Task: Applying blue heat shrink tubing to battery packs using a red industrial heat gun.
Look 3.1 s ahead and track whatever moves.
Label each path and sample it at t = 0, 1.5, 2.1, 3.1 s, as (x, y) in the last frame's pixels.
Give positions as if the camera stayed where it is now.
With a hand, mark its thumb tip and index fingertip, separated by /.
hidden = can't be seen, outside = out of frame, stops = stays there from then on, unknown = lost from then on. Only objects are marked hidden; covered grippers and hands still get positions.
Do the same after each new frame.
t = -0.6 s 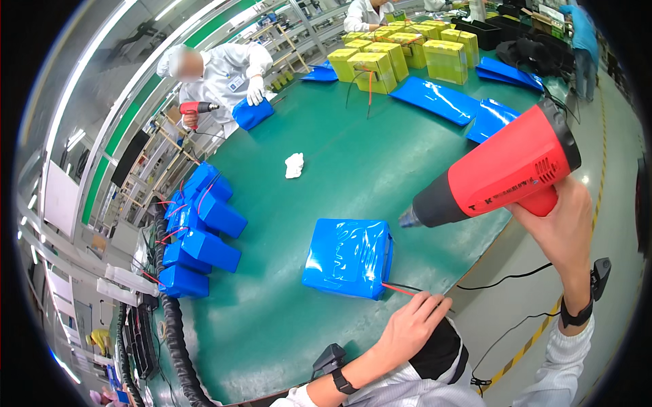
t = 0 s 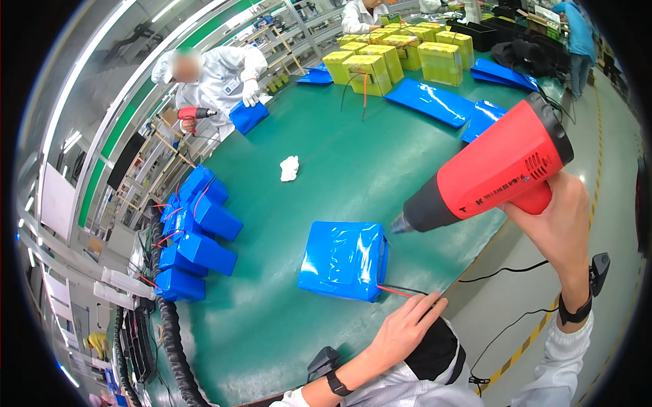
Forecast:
red heat gun: (493, 171) (469, 279) (463, 259) (450, 223)
blue wrapped battery pack with wires: (343, 260) (308, 290) stops
left hand: (424, 321)/(444, 299) (265, 279)/(255, 262) (275, 268)/(265, 253) (271, 269)/(265, 255)
right hand: (508, 201)/(526, 171) (484, 296)/(496, 276) (473, 281)/(491, 256) (462, 250)/(477, 224)

